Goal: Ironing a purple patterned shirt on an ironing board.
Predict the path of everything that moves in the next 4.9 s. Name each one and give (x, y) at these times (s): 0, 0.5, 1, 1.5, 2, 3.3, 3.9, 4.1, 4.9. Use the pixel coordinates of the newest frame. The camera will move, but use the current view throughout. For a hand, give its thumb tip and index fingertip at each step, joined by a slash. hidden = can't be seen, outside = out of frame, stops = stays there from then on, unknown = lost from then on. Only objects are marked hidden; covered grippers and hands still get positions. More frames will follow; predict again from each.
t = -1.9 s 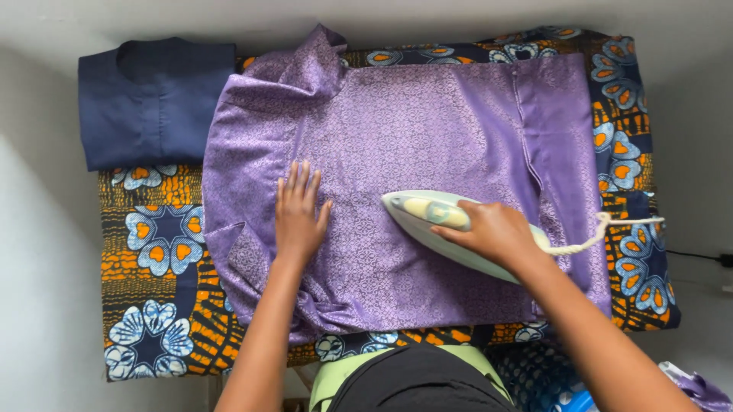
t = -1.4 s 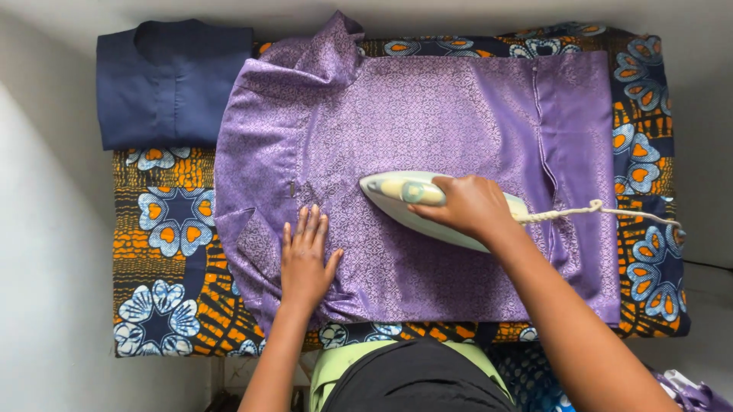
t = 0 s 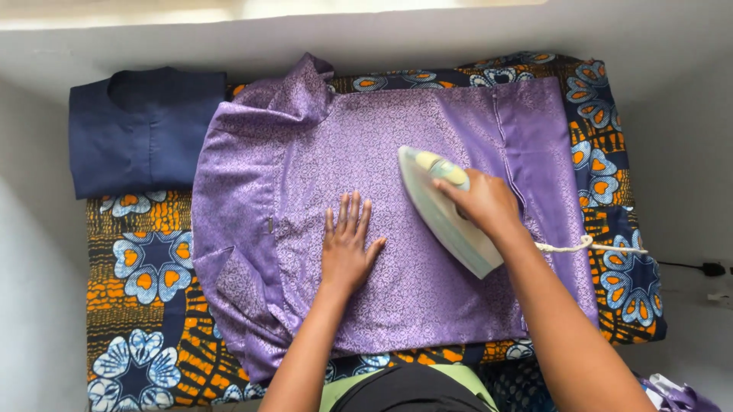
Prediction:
white and grey electric iron: (452, 208) (488, 145) (448, 213) (400, 210) (355, 250) (327, 158) (408, 157) (375, 173) (447, 142)
purple patterned shirt: (387, 215) (387, 215) (387, 215) (387, 215) (366, 222) (366, 213) (370, 214) (373, 214) (381, 215)
left hand: (384, 237)/(366, 200) (383, 233)/(367, 196) (378, 229)/(346, 195) (328, 235)/(318, 213) (204, 257)/(177, 247) (176, 205)/(180, 208) (178, 204)/(183, 206) (180, 203)/(185, 205) (191, 197)/(190, 199)
right hand: (435, 184)/(458, 187) (484, 104)/(497, 127) (429, 194)/(451, 190) (378, 189)/(403, 194) (326, 255)/(351, 230) (297, 152)/(326, 143) (379, 131)/(407, 140) (348, 160)/(379, 160) (428, 102)/(453, 122)

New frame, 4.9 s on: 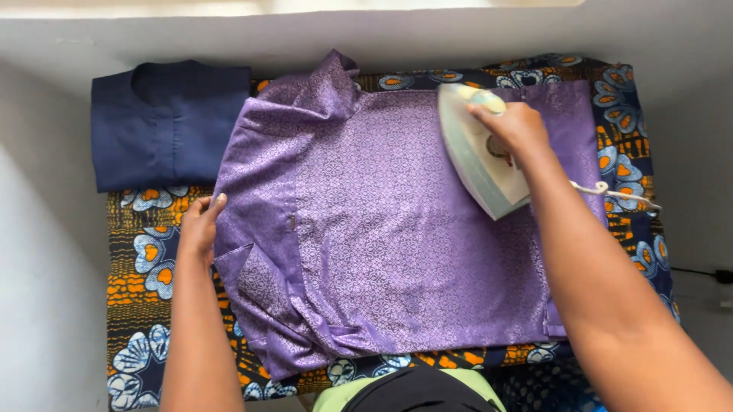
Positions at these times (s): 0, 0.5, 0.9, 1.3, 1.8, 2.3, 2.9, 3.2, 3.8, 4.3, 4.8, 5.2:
white and grey electric iron: (487, 149) (454, 143) (502, 170) (496, 259) (507, 289) (529, 319) (481, 313) (458, 317) (407, 301) (379, 270) (378, 298) (422, 323)
purple patterned shirt: (410, 220) (420, 211) (420, 211) (420, 211) (420, 211) (420, 211) (420, 211) (420, 211) (418, 204) (416, 202) (419, 212) (416, 211)
left hand: (224, 197)/(221, 199) (391, 198)/(363, 166) (394, 204)/(368, 170) (395, 207)/(370, 171) (401, 223)/(380, 187) (395, 308)/(380, 277) (389, 336)/(362, 310) (344, 324)/(330, 309) (250, 280)/(233, 290) (252, 291)/(237, 292) (252, 292)/(240, 303) (251, 291)/(241, 296)
right hand: (471, 109)/(493, 129) (435, 107)/(459, 121) (496, 128)/(515, 164) (483, 229)/(499, 253) (495, 259)/(508, 276) (501, 311)/(517, 294) (456, 331)/(467, 301) (439, 340)/(447, 306) (381, 298)/(407, 277) (355, 262)/(385, 245) (345, 302)/(374, 280) (393, 328)/(420, 305)

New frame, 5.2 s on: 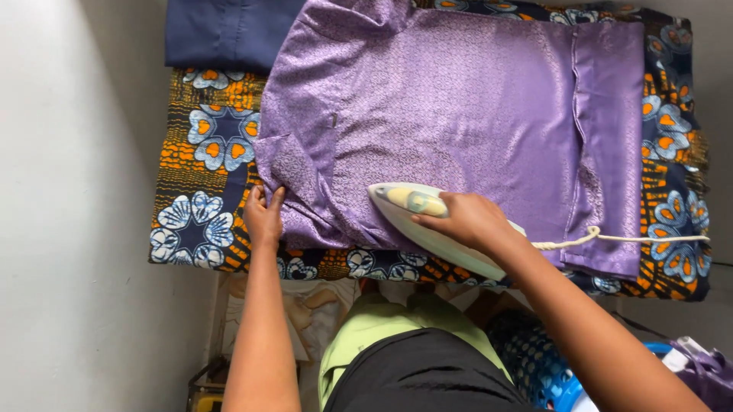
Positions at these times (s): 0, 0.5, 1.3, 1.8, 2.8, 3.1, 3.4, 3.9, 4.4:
white and grey electric iron: (441, 225) (503, 234) (556, 219) (541, 163) (555, 115) (562, 95) (577, 82) (527, 178) (561, 199)
left hand: (283, 188)/(274, 192) (329, 152)/(306, 143) (436, 185)/(412, 152) (446, 186)/(425, 152) (453, 193)/(427, 157) stops
right hand: (414, 222)/(441, 213) (479, 225)/(498, 213) (536, 196)/(546, 207) (535, 126)/(549, 150) (545, 82)/(553, 102) (557, 56)/(576, 75) (587, 34)/(590, 62) (510, 158)/(529, 168) (551, 171)/(567, 190)

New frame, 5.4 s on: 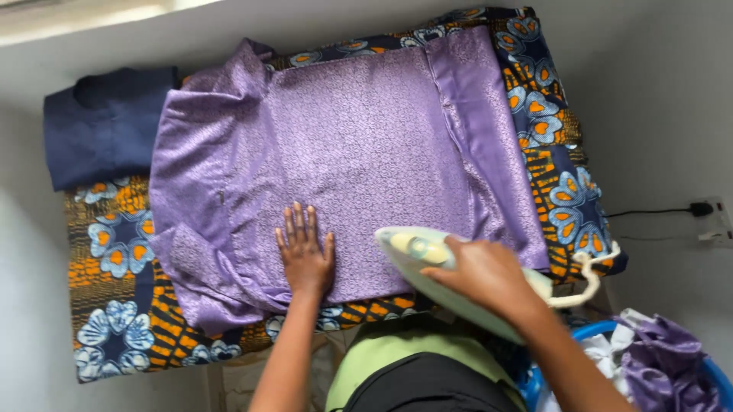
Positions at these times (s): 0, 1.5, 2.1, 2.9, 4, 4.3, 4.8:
white and grey electric iron: (458, 277) (575, 9) (571, 5) stops
purple patterned shirt: (346, 181) (346, 181) (346, 181) (337, 182) (334, 185) (343, 183) (311, 198)
left hand: (330, 233)/(308, 205) (430, 209)/(413, 168) (431, 211)/(414, 172) (473, 171)/(462, 169) (479, 223)/(470, 214) (460, 222)/(450, 210) (350, 254)/(349, 249)
right hand: (426, 275)/(449, 247) (575, 27)/(597, 11) (560, 44)/(592, 19) (479, 208)/(492, 199) (449, 92)/(458, 72) (447, 92)/(462, 80) (330, 112)/(337, 105)

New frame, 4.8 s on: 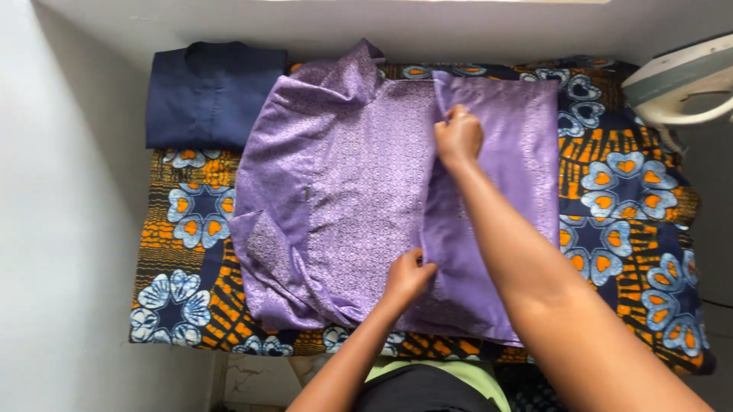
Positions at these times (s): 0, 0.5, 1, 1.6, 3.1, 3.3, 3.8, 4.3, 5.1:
purple patterned shirt: (395, 200) (385, 202) (378, 192) (395, 195) (509, 201) (500, 199) (471, 196) (479, 202) (490, 198)
left hand: (434, 267)/(429, 261) (387, 260)/(371, 244) (450, 251)/(439, 225) (550, 289)/(541, 271) (663, 310)/(650, 299) (645, 300)/(630, 288) (445, 209)/(439, 208) (349, 187)/(342, 183) (369, 260)/(353, 247)
right hand: (442, 122)/(450, 116) (394, 134)/(403, 127) (535, 179)/(538, 171) (530, 148)/(534, 145) (643, 185)/(649, 179) (638, 205)/(647, 199) (612, 211)/(636, 208) (607, 219)/(639, 212) (534, 222)/(556, 203)

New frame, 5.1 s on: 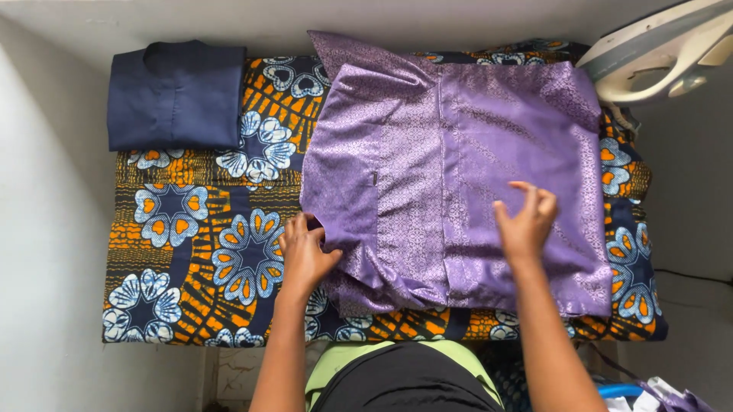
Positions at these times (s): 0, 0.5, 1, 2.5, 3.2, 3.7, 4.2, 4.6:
white and grey electric iron: (653, 55) (653, 55) (653, 55) (653, 55) (653, 55) (655, 68) (679, 127) (477, 192)
left hand: (338, 254)/(323, 243) (303, 282)/(287, 261) (398, 252)/(388, 238) (467, 293)/(459, 295) (473, 234)/(454, 192) (472, 228)/(456, 188) (468, 231)/(453, 192) (391, 204)/(378, 176)
right hand: (496, 206)/(515, 187) (475, 230)/(488, 212) (480, 245)/(487, 229) (598, 315)/(583, 302) (643, 100)/(702, 84) (668, 73)/(700, 59) (730, 131)/(710, 160) (460, 160)/(465, 170)

